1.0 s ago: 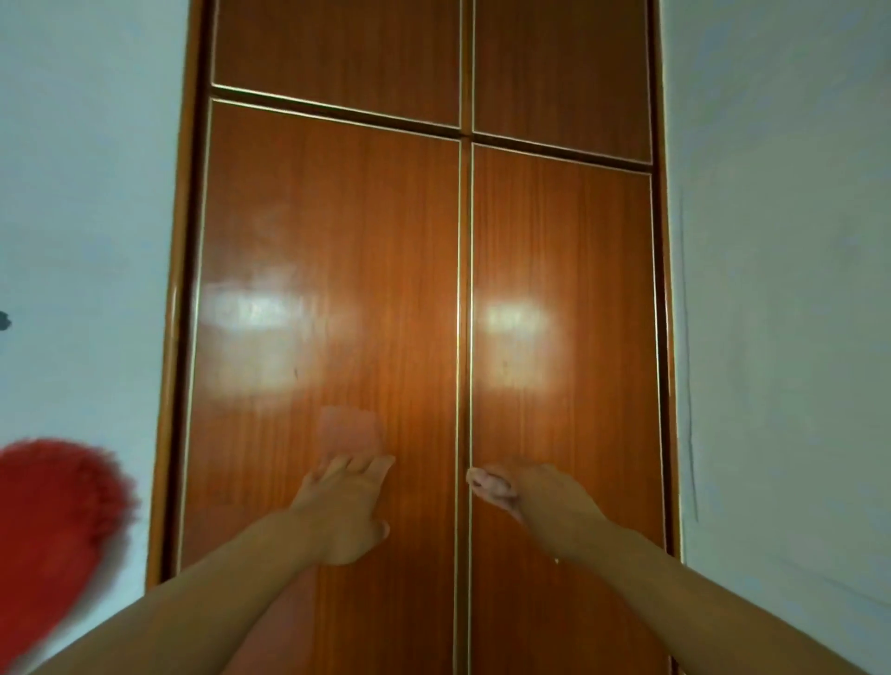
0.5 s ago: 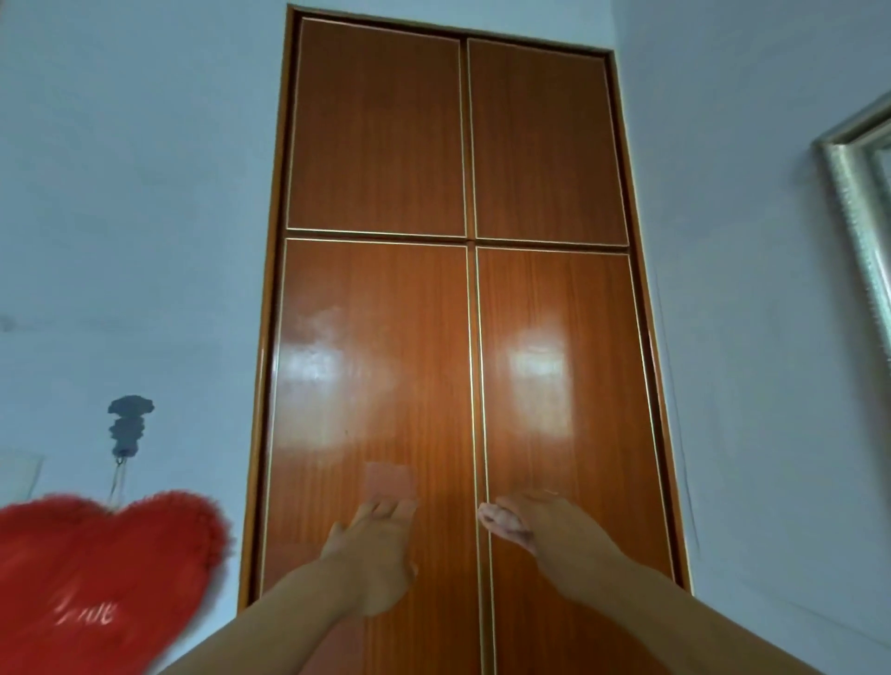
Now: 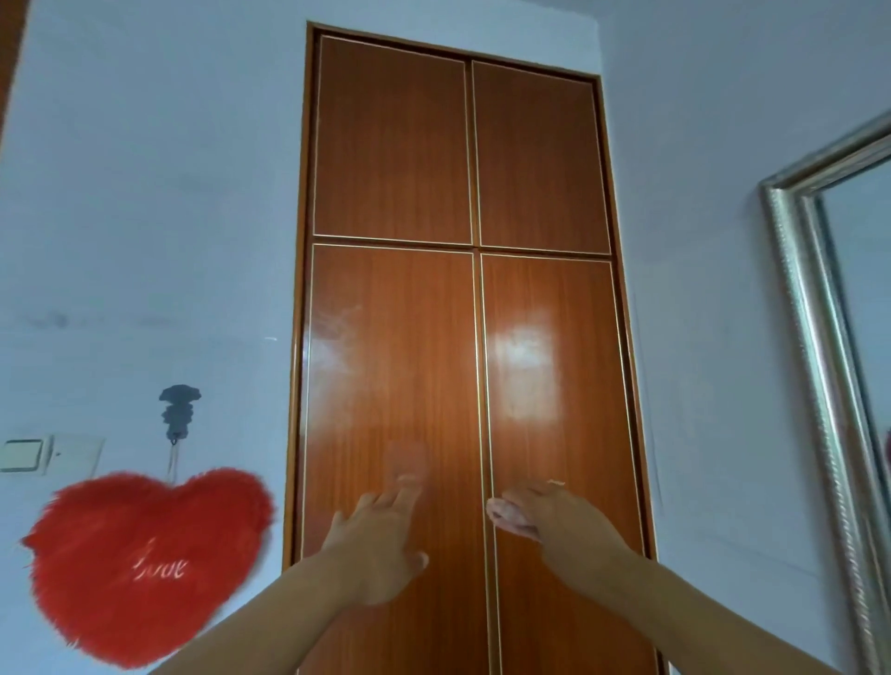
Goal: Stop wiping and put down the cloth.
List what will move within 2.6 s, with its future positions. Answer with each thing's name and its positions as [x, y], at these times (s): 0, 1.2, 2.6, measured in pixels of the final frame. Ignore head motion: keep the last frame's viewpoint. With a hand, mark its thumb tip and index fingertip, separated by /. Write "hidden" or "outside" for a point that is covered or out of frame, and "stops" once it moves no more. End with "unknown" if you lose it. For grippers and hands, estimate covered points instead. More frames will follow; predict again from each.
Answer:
small pinkish-white cloth: [510, 516] outside hidden
left hand: [429, 549]/[424, 467] outside unknown
right hand: [520, 519]/[497, 504] outside unknown

